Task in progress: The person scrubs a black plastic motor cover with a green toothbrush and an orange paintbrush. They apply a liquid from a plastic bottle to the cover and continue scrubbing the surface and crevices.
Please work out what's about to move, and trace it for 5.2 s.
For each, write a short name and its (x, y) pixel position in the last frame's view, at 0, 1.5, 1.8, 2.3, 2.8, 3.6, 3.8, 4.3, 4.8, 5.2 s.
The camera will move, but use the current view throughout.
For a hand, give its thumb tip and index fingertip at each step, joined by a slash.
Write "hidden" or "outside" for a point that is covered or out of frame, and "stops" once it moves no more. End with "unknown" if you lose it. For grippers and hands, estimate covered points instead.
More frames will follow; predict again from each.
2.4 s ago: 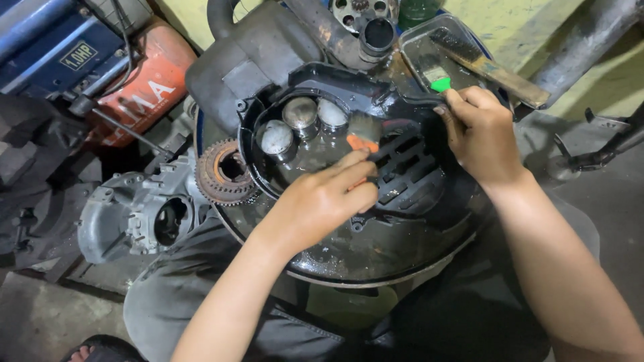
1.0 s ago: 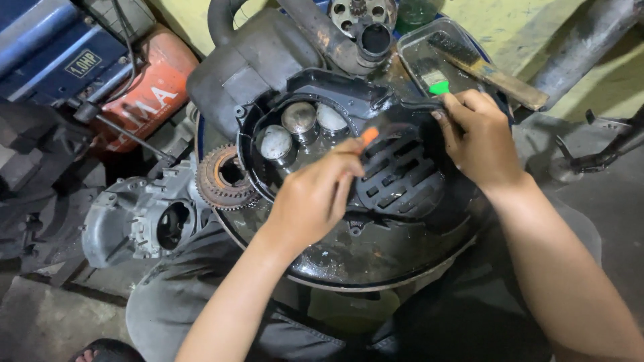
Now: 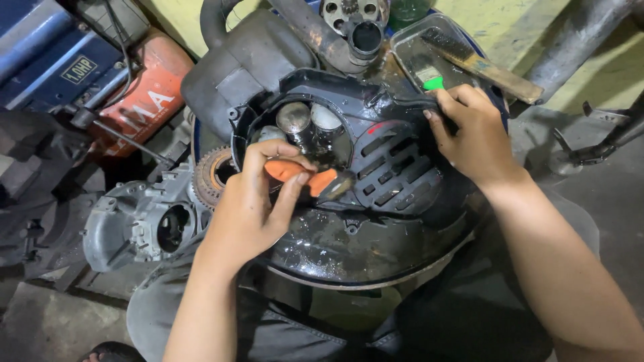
orange paintbrush: (314, 181) (299, 188) (306, 198) (294, 203) (289, 203) (272, 199) (264, 188) (267, 183) (270, 176) (267, 166)
plastic bottle with blue cap: (409, 11) hidden (435, 114) (425, 163) (418, 170) (418, 149) (412, 135) (387, 107) (395, 106) (394, 115)
black plastic motor cover: (358, 153) (340, 155) stops
left hand: (303, 181)/(289, 151) (291, 194)/(275, 176) (293, 194)/(279, 175) (281, 208)/(262, 191) (282, 215)/(263, 202) (285, 234)/(279, 241) (288, 226)/(283, 233) (298, 220)/(295, 230) (302, 212)/(300, 224) (301, 203)/(301, 214)

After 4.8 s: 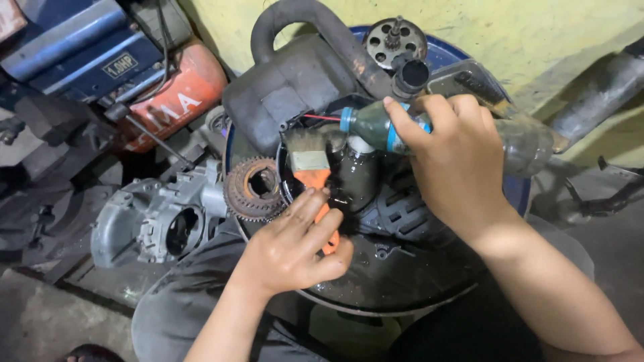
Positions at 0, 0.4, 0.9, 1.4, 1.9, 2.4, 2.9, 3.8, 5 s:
orange paintbrush: (314, 185) (314, 176) (312, 186) (311, 198) (312, 197) (310, 193) (308, 191) (301, 187) (296, 185)
plastic bottle with blue cap: (448, 136) (444, 143) (443, 158) (425, 161) (420, 161) (422, 162) (430, 139) (503, 92) (455, 15)
left hand: (339, 223)/(340, 234) (340, 214)/(343, 224) (340, 225)/(343, 231) (350, 235)/(350, 237) (350, 235)/(350, 238) (348, 228)/(347, 233) (343, 228)/(346, 230) (325, 220)/(331, 214) (323, 224)/(324, 216)
right hand: (408, 133)/(387, 99) (411, 151)/(389, 109) (422, 171)/(393, 124) (394, 167)/(365, 134) (389, 167)/(357, 136) (388, 169)/(361, 137) (430, 166)/(420, 97) (480, 98)/(527, 37) (460, 8)/outside

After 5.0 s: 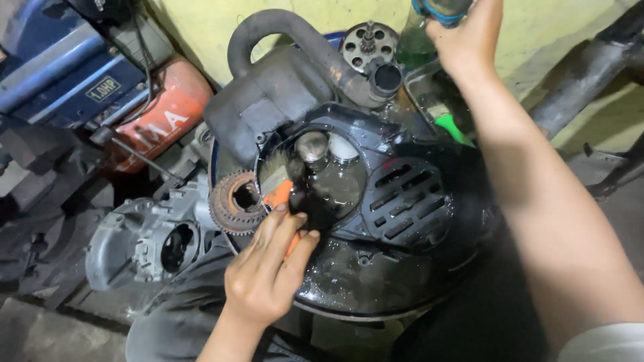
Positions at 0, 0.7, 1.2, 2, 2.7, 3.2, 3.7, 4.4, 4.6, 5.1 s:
orange paintbrush: (280, 198) (277, 197) (273, 199) (275, 203) (286, 215) (287, 205) (286, 206) (308, 177) (306, 172) (308, 157)
plastic bottle with blue cap: (428, 25) (443, 16) (435, 23) (442, 39) stops
left hand: (309, 236)/(309, 228) (306, 238)/(305, 228) (300, 241)/(300, 228) (304, 245)/(302, 228) (319, 245)/(325, 238) (324, 247)/(328, 231) (321, 244)/(324, 244) (327, 210)/(333, 207) (337, 194)/(344, 198) (325, 197)/(331, 197)
right hand: (434, 17)/outside (445, 23)/outside (428, 32)/outside (409, 151)/(407, 127) (404, 156)/(404, 130) (424, 164)/(428, 144) (448, 165)/(453, 154) (446, 167)/(437, 147) stops

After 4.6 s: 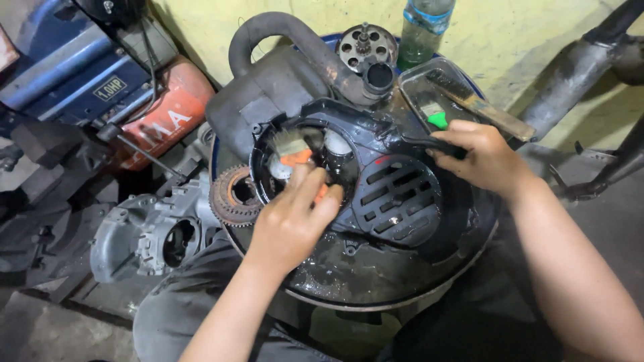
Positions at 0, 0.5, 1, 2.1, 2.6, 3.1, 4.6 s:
orange paintbrush: (299, 161) (300, 146) (294, 147) (288, 158) (272, 170) (290, 171) (336, 232)
left hand: (330, 181)/(337, 185) (316, 183)/(323, 184) (313, 181)/(318, 184) (304, 199)/(304, 191) (285, 191)/(289, 191) (321, 187)/(327, 193) (336, 264)/(339, 263)

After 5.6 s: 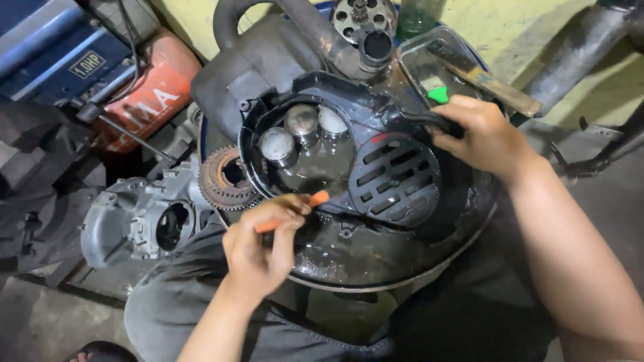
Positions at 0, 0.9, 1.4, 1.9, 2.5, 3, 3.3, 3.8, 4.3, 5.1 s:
orange paintbrush: (307, 204) (309, 179) (313, 185) (310, 160) (334, 183) (357, 152) (364, 176) (345, 168) (351, 170) (369, 155)
left hand: (301, 220)/(294, 216) (306, 171)/(300, 152) (307, 178)/(306, 166) (305, 156)/(298, 140) (326, 189)/(329, 181) (346, 157)/(345, 173) (357, 175)/(355, 178) (339, 165)/(333, 154) (349, 173)/(340, 160) (363, 201)/(369, 194)
right hand: (439, 141)/(427, 117) (431, 132)/(424, 111) (434, 130)/(427, 113) (434, 131)/(427, 113) (432, 126)/(427, 112) (430, 122)/(427, 118) (431, 121)/(430, 117) (433, 124)/(429, 113) stops

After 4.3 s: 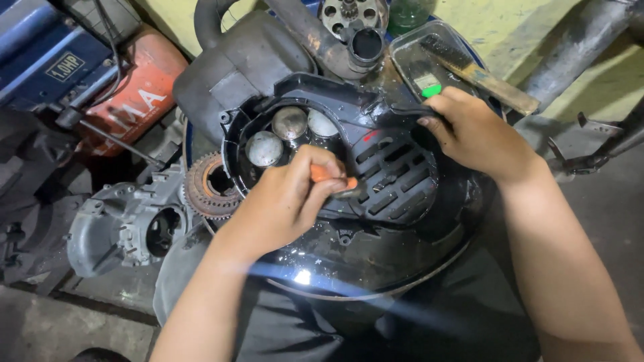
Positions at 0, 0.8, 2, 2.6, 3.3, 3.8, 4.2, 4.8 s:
orange paintbrush: (339, 181) (358, 164) (288, 150) (286, 142) (266, 166) (269, 179) (351, 156) (333, 148)
left hand: (337, 185)/(327, 171) (352, 212)/(359, 206) (321, 172)/(329, 160) (331, 175)/(338, 167) (315, 185)/(320, 170) (321, 204)/(327, 187) (364, 202)/(367, 198) (328, 178)/(327, 154)
right hand: (427, 124)/(423, 114) (426, 127)/(421, 114) (422, 131)/(419, 121) (422, 130)/(418, 122) (421, 129)/(419, 123) (421, 131)/(420, 124) (420, 130)/(419, 121) (441, 133)/(441, 94)

